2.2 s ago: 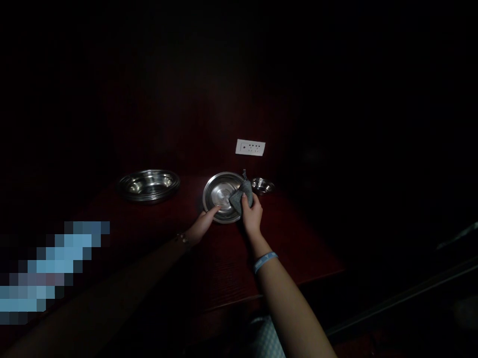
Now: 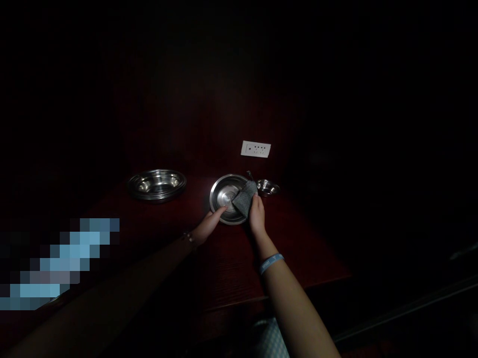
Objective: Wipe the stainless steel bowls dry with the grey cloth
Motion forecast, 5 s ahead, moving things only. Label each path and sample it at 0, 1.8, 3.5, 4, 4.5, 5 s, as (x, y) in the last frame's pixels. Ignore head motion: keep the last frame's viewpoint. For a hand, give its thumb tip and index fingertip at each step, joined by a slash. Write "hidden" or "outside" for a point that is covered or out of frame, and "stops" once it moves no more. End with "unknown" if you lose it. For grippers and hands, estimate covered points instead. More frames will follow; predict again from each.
left hand: (228, 204)/(231, 203) (235, 213)/(235, 205) (230, 212)/(231, 205) (230, 208)/(229, 202) (233, 209)/(231, 196) (225, 210)/(229, 207)

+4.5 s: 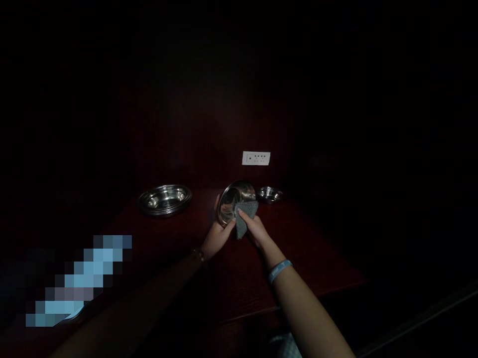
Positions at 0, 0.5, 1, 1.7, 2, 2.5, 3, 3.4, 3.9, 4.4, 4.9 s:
grey cloth: (245, 215) (253, 211) (253, 210) (255, 209) (251, 211) (254, 210) (255, 210) (255, 211) stops
left hand: (237, 218)/(236, 206) (230, 220)/(234, 216) (224, 215)/(225, 210) (240, 224)/(227, 205) (238, 223)/(235, 215) (236, 224)/(235, 223) (230, 221)/(230, 222) (229, 215)/(230, 218) (240, 223)/(240, 216) (224, 216)/(227, 215) (228, 214)/(227, 208)
right hand: (238, 209)/(235, 210) (247, 206)/(246, 208) (248, 206)/(247, 210) (249, 204)/(248, 207) (245, 206)/(244, 207) (248, 206)/(248, 208) (250, 206)/(249, 209) (250, 206)/(249, 209) (245, 208)/(244, 211) stops

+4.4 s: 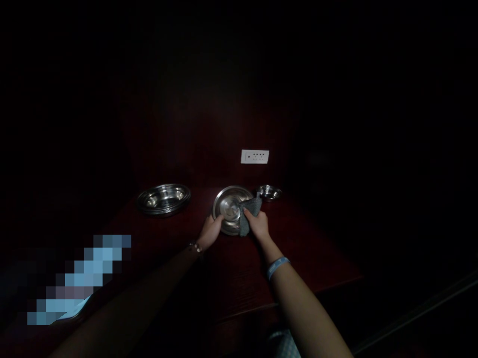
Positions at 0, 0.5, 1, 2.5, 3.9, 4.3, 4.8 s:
left hand: (223, 215)/(225, 214) (227, 213)/(225, 206) (234, 219)/(232, 210) (222, 208)/(224, 207) (225, 209)/(225, 202) (234, 220)/(236, 212) (226, 214)/(227, 208)

